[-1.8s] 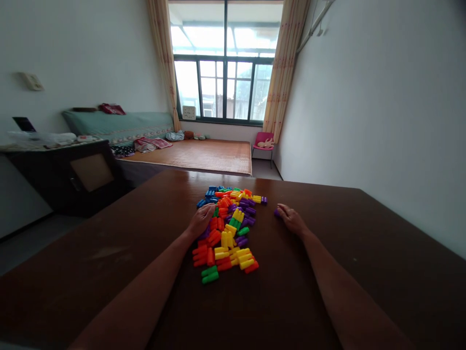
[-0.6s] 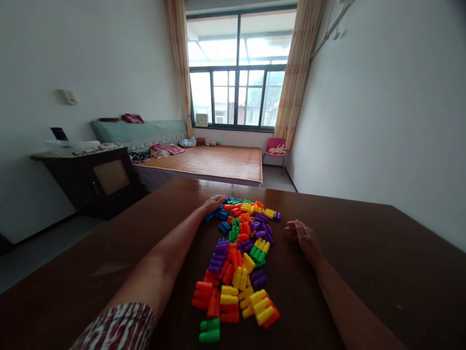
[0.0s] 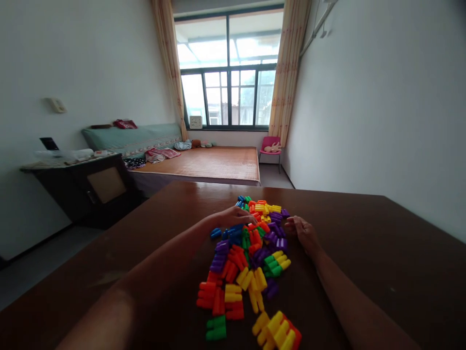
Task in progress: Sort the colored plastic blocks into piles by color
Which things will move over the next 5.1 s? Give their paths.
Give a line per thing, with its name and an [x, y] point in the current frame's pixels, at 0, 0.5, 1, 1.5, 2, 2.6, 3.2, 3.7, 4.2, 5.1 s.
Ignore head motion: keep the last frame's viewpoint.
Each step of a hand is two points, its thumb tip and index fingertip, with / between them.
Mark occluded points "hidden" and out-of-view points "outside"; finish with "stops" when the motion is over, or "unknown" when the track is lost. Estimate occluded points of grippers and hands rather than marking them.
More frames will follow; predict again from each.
pile of colored plastic blocks: [248, 258] [252, 262] [256, 267] [256, 278] [259, 251] [253, 241] stops
yellow plastic block: hidden hidden hidden hidden hidden hidden hidden [272, 208] [276, 210] [284, 214]
right hand: [295, 217]/[288, 221] [298, 214]/[292, 216] [284, 220]/[276, 219] [265, 280]/[254, 258] [267, 292]/[260, 281] [294, 229]/[291, 225] [288, 208]/[286, 204] [284, 204]/[282, 205] unknown

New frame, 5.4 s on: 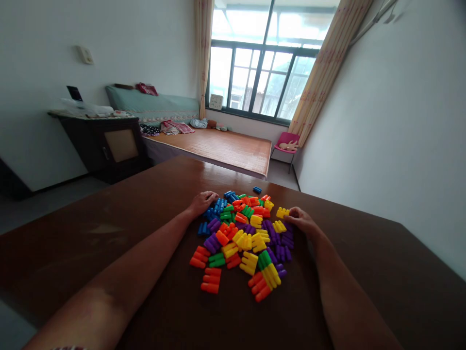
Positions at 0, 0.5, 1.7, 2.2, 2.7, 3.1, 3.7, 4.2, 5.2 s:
yellow plastic block: [282, 213] [301, 212] [312, 213] stops
orange plastic block: hidden [260, 211] [266, 206] [268, 201] [319, 225] [327, 223] [326, 223] [318, 228] [345, 239]
right hand: [285, 215]/[290, 214] [302, 214]/[302, 210] [268, 209]/[265, 206] [268, 204]/[267, 195] [319, 224]/[319, 219] [323, 225]/[321, 219] [322, 218]/[324, 215] [310, 230]/[313, 226] [255, 221]/[252, 215]

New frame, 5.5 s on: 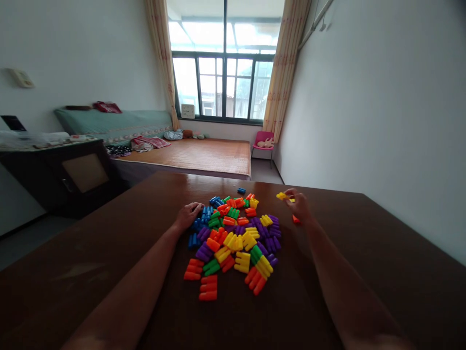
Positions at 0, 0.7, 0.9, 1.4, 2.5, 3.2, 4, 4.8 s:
yellow plastic block: [281, 195] [307, 208] [306, 206] [302, 202] [301, 202] [306, 198] stops
yellow plastic block: [266, 221] [266, 221] [266, 221] [266, 221] [294, 209] [295, 202] stops
yellow plastic block: hidden hidden hidden [254, 203] [254, 203] [254, 203] [254, 203] [288, 206]
right hand: [285, 202]/[285, 198] [309, 211]/[307, 205] [309, 209]/[307, 204] [298, 205]/[300, 210] [293, 211]/[297, 209] [303, 201]/[307, 198] [294, 197]/[295, 192] [289, 201]/[286, 199]

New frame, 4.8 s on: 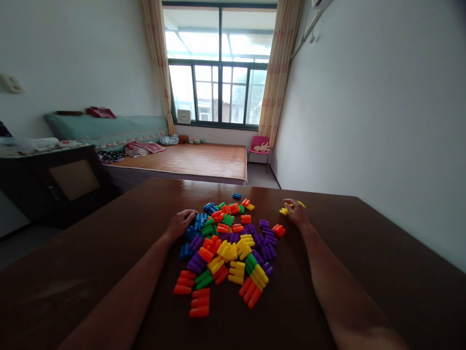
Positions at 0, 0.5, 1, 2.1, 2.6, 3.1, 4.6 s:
yellow plastic block: [247, 239] [247, 239] [247, 239] [255, 214] [271, 213] [296, 205] [294, 208]
right hand: [285, 206]/[282, 204] [292, 217]/[292, 212] [280, 209]/[281, 205] [257, 215]/[258, 214] [272, 212]/[274, 210] [292, 206]/[297, 203] [225, 258]/[222, 243]

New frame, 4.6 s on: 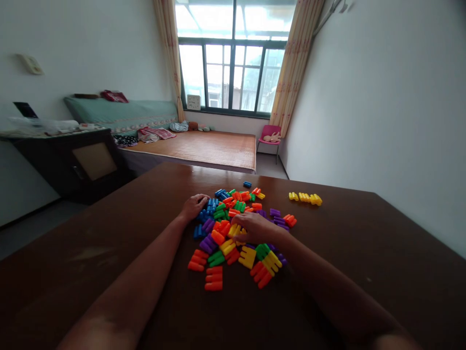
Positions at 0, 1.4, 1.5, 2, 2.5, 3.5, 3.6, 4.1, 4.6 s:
yellow plastic block: [237, 231] [292, 195] stops
yellow plastic block: hidden hidden hidden [257, 237] [257, 237] [311, 228] [308, 228] [307, 225] [292, 222]

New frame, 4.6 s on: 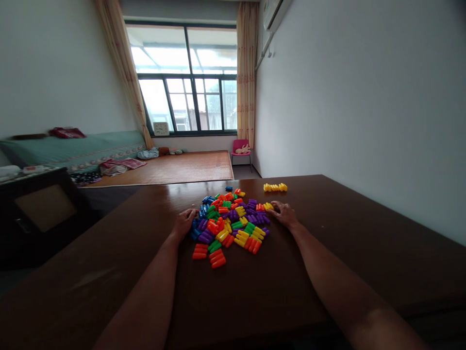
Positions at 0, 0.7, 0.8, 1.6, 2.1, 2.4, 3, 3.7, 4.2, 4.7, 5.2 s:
yellow plastic block: [268, 206] [270, 194] stops
yellow plastic block: [240, 211] [240, 211] [240, 211] [240, 210] [288, 194] [282, 195] [280, 195] [275, 193] stops
left hand: [197, 210]/[199, 212] [197, 210]/[200, 213] [197, 210]/[199, 213] [197, 210]/[200, 213] [197, 210]/[200, 213] [198, 210]/[200, 213] [211, 210]/[215, 206] [214, 219]/[217, 216] [220, 227]/[218, 221] [220, 216]/[217, 213] [209, 211]/[211, 210]
right hand: [269, 210]/[271, 204] [273, 195]/[272, 192] [272, 195]/[272, 191] [240, 216]/[237, 211] [285, 194]/[289, 193] [285, 198]/[285, 195] [265, 191]/[263, 190] [230, 221]/[225, 216] [226, 222]/[224, 220] [222, 210]/[221, 207] unknown

